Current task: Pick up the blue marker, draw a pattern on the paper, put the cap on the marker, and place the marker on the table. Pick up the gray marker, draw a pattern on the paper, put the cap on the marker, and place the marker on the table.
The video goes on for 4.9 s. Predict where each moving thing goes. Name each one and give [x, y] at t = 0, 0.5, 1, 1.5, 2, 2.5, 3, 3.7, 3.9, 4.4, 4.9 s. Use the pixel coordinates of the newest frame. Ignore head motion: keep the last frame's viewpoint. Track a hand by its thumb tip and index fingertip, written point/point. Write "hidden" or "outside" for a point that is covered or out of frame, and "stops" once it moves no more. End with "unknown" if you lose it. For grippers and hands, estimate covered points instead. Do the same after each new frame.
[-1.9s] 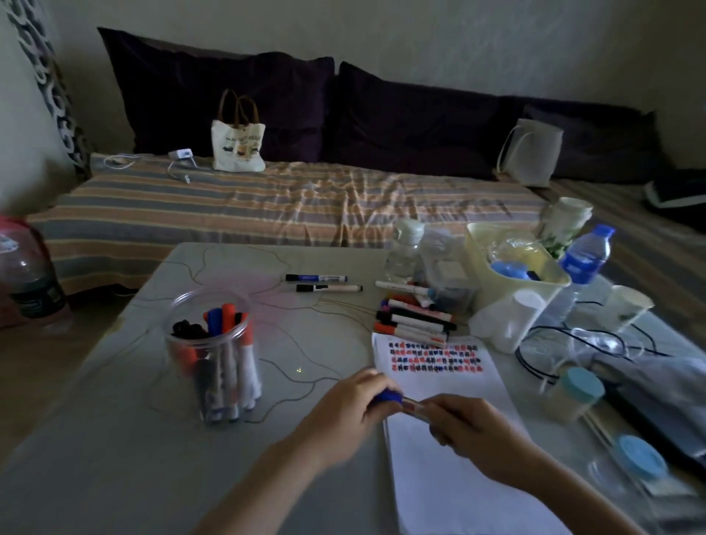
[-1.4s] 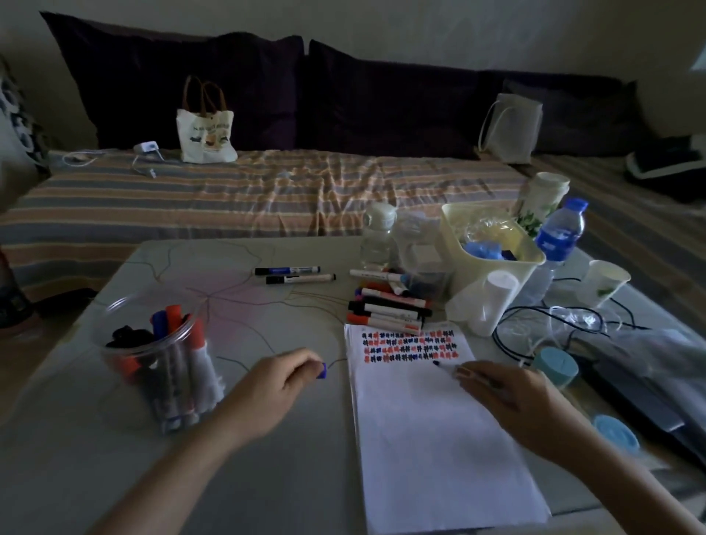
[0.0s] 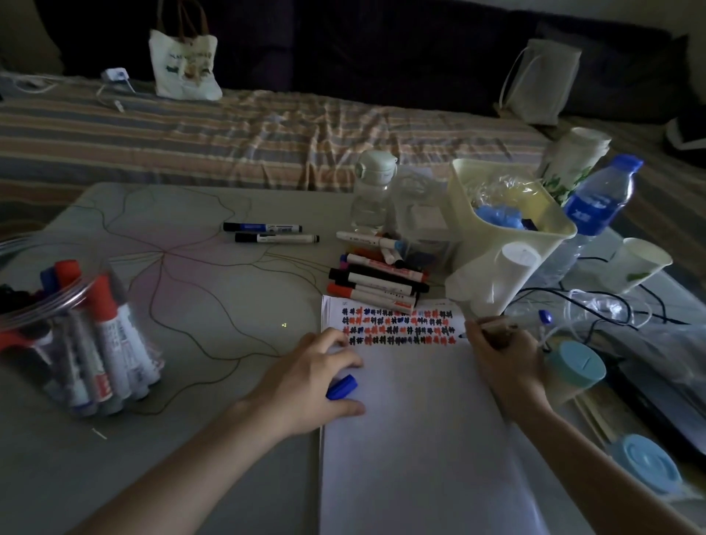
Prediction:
white marker with blue cap: [510, 325] [507, 322] [503, 321] [505, 324] [505, 325] [486, 311] [409, 372] [379, 366] [383, 362] [365, 338] [373, 264]
blue marker cap: [342, 387] [343, 387] [343, 387] [343, 388] [343, 387] [342, 386] [313, 380] [318, 368] [320, 367] [326, 322] [350, 256]
left hand: [370, 408]/[366, 358] [369, 408]/[366, 356] [369, 406]/[367, 355] [369, 407]/[367, 356] [371, 407]/[367, 355] [347, 391]/[342, 369] [315, 388]/[318, 377] [323, 373]/[332, 359] [325, 375]/[336, 356] [305, 348]/[299, 302] [285, 349]/[284, 328]
right hand: [470, 318]/[470, 336] [469, 320]/[474, 334] [465, 322]/[470, 334] [468, 323]/[473, 338] [469, 322]/[474, 341] [434, 318]/[437, 337] [375, 359]/[359, 373] [342, 359]/[339, 378] [344, 356]/[342, 374] [379, 346]/[375, 344] [382, 266]/[393, 252]

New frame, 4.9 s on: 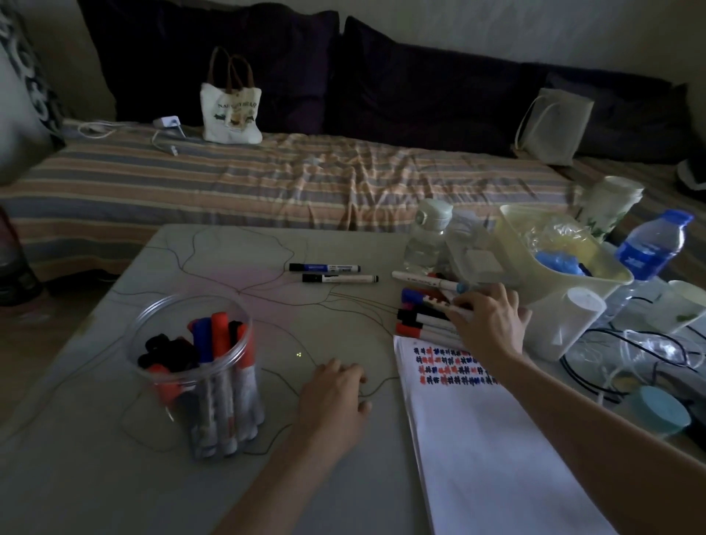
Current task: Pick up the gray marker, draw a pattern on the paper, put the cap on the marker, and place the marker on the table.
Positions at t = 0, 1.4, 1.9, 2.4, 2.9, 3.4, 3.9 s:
gray marker with black cap: [341, 278] [341, 316] [443, 447] [467, 451] [501, 412] [544, 397] [599, 359]
black marker cap: [312, 278] [315, 310] [412, 441] [446, 448] [401, 415] hidden hidden
left hand: [371, 390]/[367, 368] [335, 360]/[326, 333] [430, 444]/[425, 434] [449, 439]/[445, 452] [420, 423]/[413, 429] [377, 422]/[416, 398] [443, 430]/[425, 372]
right hand: [450, 308]/[458, 295] [336, 312]/[346, 306] [437, 452]/[433, 450] [483, 461]/[469, 446] [516, 418]/[491, 394] [517, 394]/[502, 394] [549, 355]/[549, 363]

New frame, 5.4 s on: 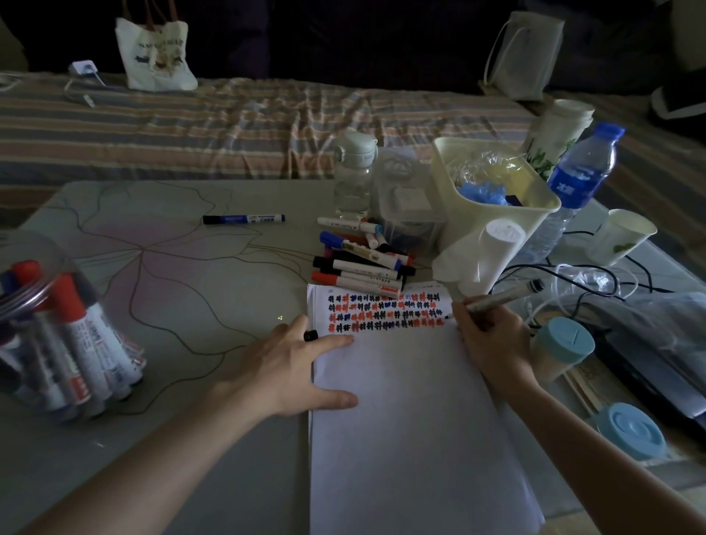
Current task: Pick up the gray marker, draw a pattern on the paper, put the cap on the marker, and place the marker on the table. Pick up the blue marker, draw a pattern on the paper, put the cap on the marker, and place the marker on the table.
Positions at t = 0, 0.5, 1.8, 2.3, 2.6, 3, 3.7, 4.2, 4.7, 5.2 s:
gray marker with black cap: [499, 299] [495, 292] [377, 314] [367, 318] [374, 320] [342, 329] [352, 235] [349, 236] stops
black marker cap: [311, 335] [312, 335] [292, 327] [306, 329] [314, 331] [314, 321] [325, 236] [321, 235] stops
blue-and-white marker with black cap: [244, 218] [244, 218] [244, 218] [244, 218] [244, 218] [244, 218] [244, 218] [244, 218] [238, 238] [284, 335]
slim black marker cap: [212, 220] [212, 220] [212, 220] [212, 220] [212, 220] [212, 220] [212, 220] [212, 220] [208, 230] [249, 324]
left hand: [359, 396]/[353, 326] [358, 399]/[352, 328] [277, 335]/[286, 325] [292, 333]/[301, 326] [299, 337]/[311, 324] [275, 319]/[279, 300] [237, 319]/[227, 283] [250, 289]/[239, 271] [247, 293]/[234, 273] [267, 335]/[271, 320]
right hand: [455, 303]/[459, 308] [453, 305]/[456, 310] [335, 307]/[324, 317] [318, 317]/[318, 332] [323, 321]/[322, 333] [343, 333]/[343, 338] [352, 222]/[367, 215] [267, 227]/[260, 207] [238, 236]/[251, 235] [299, 337]/[304, 370]

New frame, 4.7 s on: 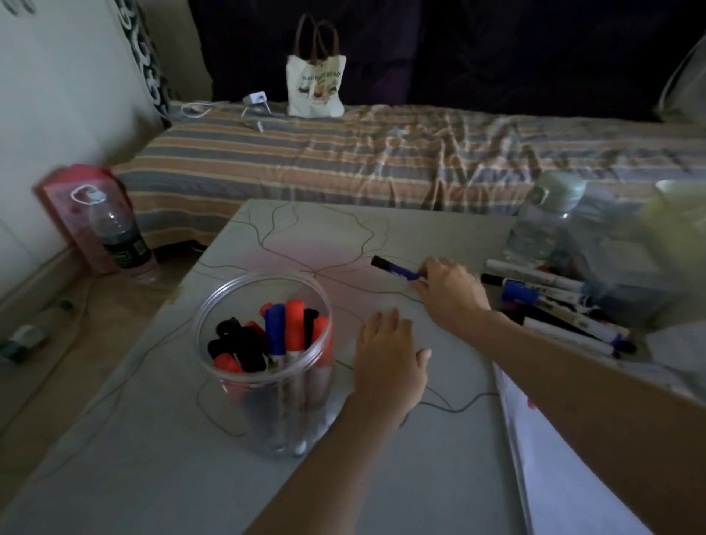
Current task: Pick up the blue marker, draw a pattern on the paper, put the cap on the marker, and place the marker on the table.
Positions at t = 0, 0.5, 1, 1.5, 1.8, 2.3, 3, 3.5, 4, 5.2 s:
blue-and-white marker with black cap: [410, 275] [550, 439] [673, 519] [647, 475] [704, 479] outside outside outside outside outside
slim black marker cap: [382, 264] [503, 414] [632, 463] [589, 432] [515, 393] [568, 430] [539, 435] [539, 435] [538, 436] [527, 461]
left hand: [426, 341]/[408, 314] [519, 427]/[524, 408] [653, 463]/[636, 464] [597, 411]/[600, 435] [513, 354]/[514, 386] [572, 433]/[571, 417] [575, 471]/[545, 412] [574, 470]/[546, 412] [576, 470]/[546, 411] [535, 459]/[530, 449]
right hand: [415, 274]/[423, 274] [559, 438]/[583, 494] [659, 504]/[629, 530] [665, 477]/[631, 502] [699, 484]/[668, 461] outside outside outside outside [691, 473]/[645, 484]

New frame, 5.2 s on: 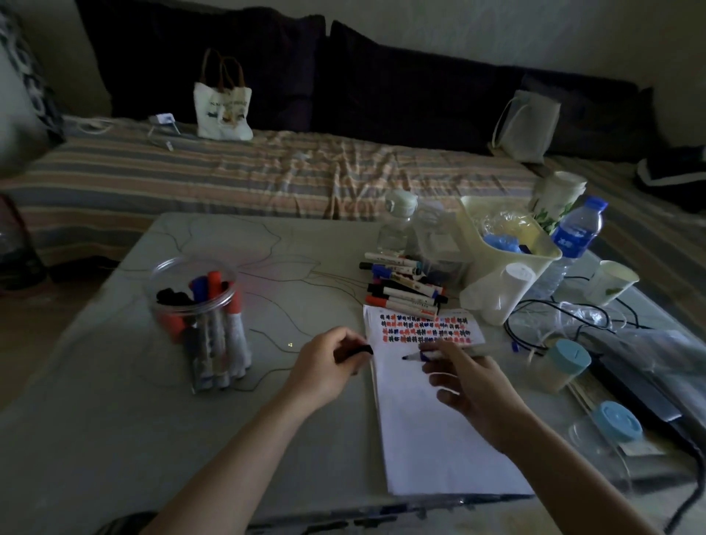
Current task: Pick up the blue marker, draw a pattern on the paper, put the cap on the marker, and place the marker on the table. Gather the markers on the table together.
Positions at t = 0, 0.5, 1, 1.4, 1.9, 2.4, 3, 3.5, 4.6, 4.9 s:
white marker with blue cap: [406, 281] [406, 281] [406, 281] [406, 281] [406, 281] [406, 281] [406, 281] [409, 304] [342, 299] [329, 308]
blue marker cap: [382, 271] [382, 271] [382, 271] [382, 271] [382, 271] [382, 271] hidden hidden hidden [297, 312]
blue-and-white marker with black cap: [450, 354] [415, 334] [397, 326] [404, 331] [391, 328] [401, 257] hidden hidden hidden hidden
slim black marker cap: [360, 350] [347, 341] [341, 333] [348, 331] [345, 324] [371, 257] hidden hidden hidden hidden
bunch of assorted markers: [403, 288] [403, 288] [403, 288] [403, 288] [403, 288] [403, 288] [409, 288] [411, 295] [328, 292] [324, 297]
left hand: [368, 352]/[366, 348] [357, 344]/[359, 339] [349, 335]/[354, 329] [356, 332]/[365, 325] [355, 330]/[360, 322] [393, 253]/[379, 241] [399, 314]/[414, 259] [406, 319]/[418, 273] [319, 314]/[337, 262] [321, 329]/[337, 257]
right hand: [434, 339]/[420, 353] [386, 324]/[379, 334] [369, 317]/[363, 333] [374, 318]/[369, 331] [408, 330]/[407, 330] [413, 251]/[419, 249] [414, 313]/[427, 284] [417, 325]/[423, 288] [363, 309]/[375, 276] [350, 314]/[354, 276]

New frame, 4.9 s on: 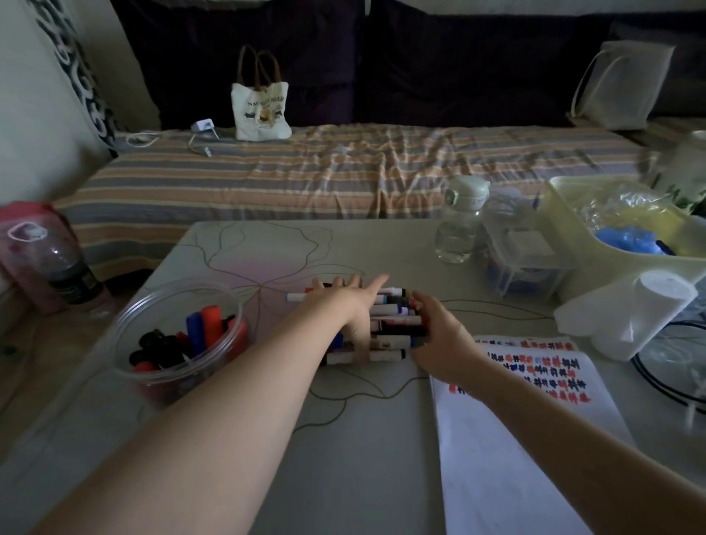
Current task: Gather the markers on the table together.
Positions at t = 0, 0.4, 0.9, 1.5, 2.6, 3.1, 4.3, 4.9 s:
white marker with blue cap: [375, 342] [363, 362] [363, 362] [363, 362] [363, 362] [363, 362] hidden hidden
blue marker cap: [335, 342] [330, 359] [330, 359] [330, 359] [330, 359] [330, 359] hidden hidden
left hand: [366, 364]/[385, 268] [418, 319]/[388, 279] [382, 273]/[374, 278] [397, 281]/[370, 266] [446, 378]/[431, 338] outside/[470, 440] [156, 386]/[31, 265] [240, 351]/[188, 251]
right hand: [404, 345]/[407, 293] [424, 312]/[427, 281] [423, 317]/[420, 282] [419, 312]/[400, 288] [565, 422]/[565, 376] [610, 518]/[636, 445] [206, 452]/[254, 339] [259, 404]/[279, 322]

